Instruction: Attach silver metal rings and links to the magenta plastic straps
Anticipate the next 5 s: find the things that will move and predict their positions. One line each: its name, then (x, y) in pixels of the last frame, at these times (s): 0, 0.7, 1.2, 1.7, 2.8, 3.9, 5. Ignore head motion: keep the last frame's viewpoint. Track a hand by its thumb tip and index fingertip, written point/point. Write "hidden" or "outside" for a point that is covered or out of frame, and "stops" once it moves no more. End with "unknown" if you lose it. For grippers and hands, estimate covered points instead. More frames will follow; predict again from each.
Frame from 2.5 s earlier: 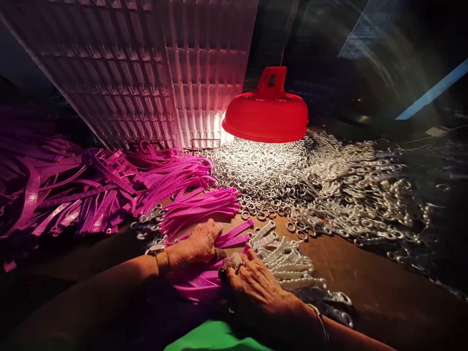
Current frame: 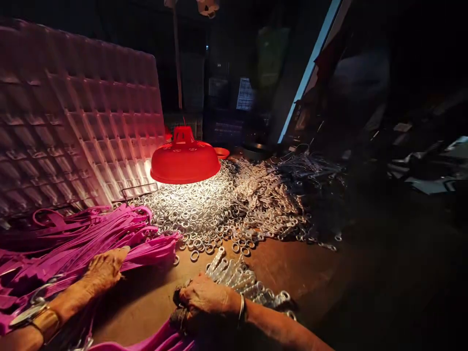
magenta plastic strap: hidden hidden hidden (106, 265) (101, 292) (93, 289) (130, 288)
silver chain link piece: hidden hidden (246, 200) (225, 213) (179, 251) hidden (201, 273)
right hand: (188, 310)/(193, 305) (240, 204)/(243, 204) (253, 209)/(251, 209) (234, 227)/(223, 220) (170, 261)/(170, 259) unknown

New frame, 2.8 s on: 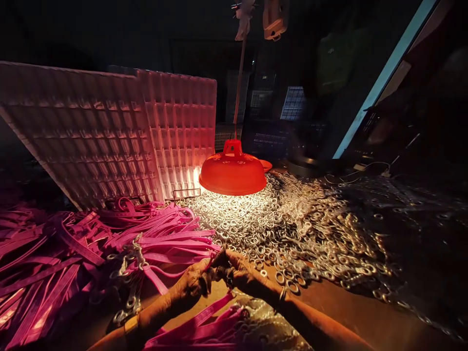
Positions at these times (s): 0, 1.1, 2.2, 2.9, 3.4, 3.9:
magenta plastic strap: (156, 280) (149, 274) (177, 285) (171, 282) stops
silver chain link piece: (222, 263) hidden (243, 295) (243, 293) (245, 292) (244, 298)
small silver ring: hidden hidden (222, 259) (224, 235) (223, 245) (222, 254)
left hand: (218, 270)/(221, 278) (201, 254)/(201, 260) (226, 260)/(224, 268) (221, 251)/(217, 257) (216, 252)/(208, 261) (223, 260)/(216, 270)

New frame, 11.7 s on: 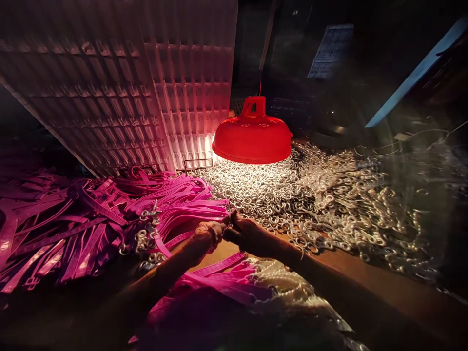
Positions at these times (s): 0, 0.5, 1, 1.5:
magenta plastic strap: (179, 240) (169, 293) (173, 294) (170, 301)
left hand: (228, 232)/(220, 240) (252, 318)/(239, 346) (252, 311)/(236, 341) (244, 313)/(243, 343)

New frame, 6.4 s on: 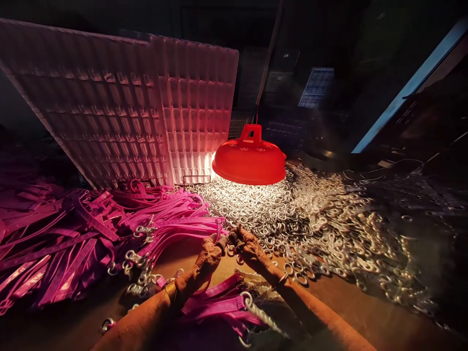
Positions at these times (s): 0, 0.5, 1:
magenta plastic strap: hidden (206, 280) (209, 265)
right hand: (231, 237)/(230, 241) (229, 244)/(228, 247) (237, 222)/(239, 225)

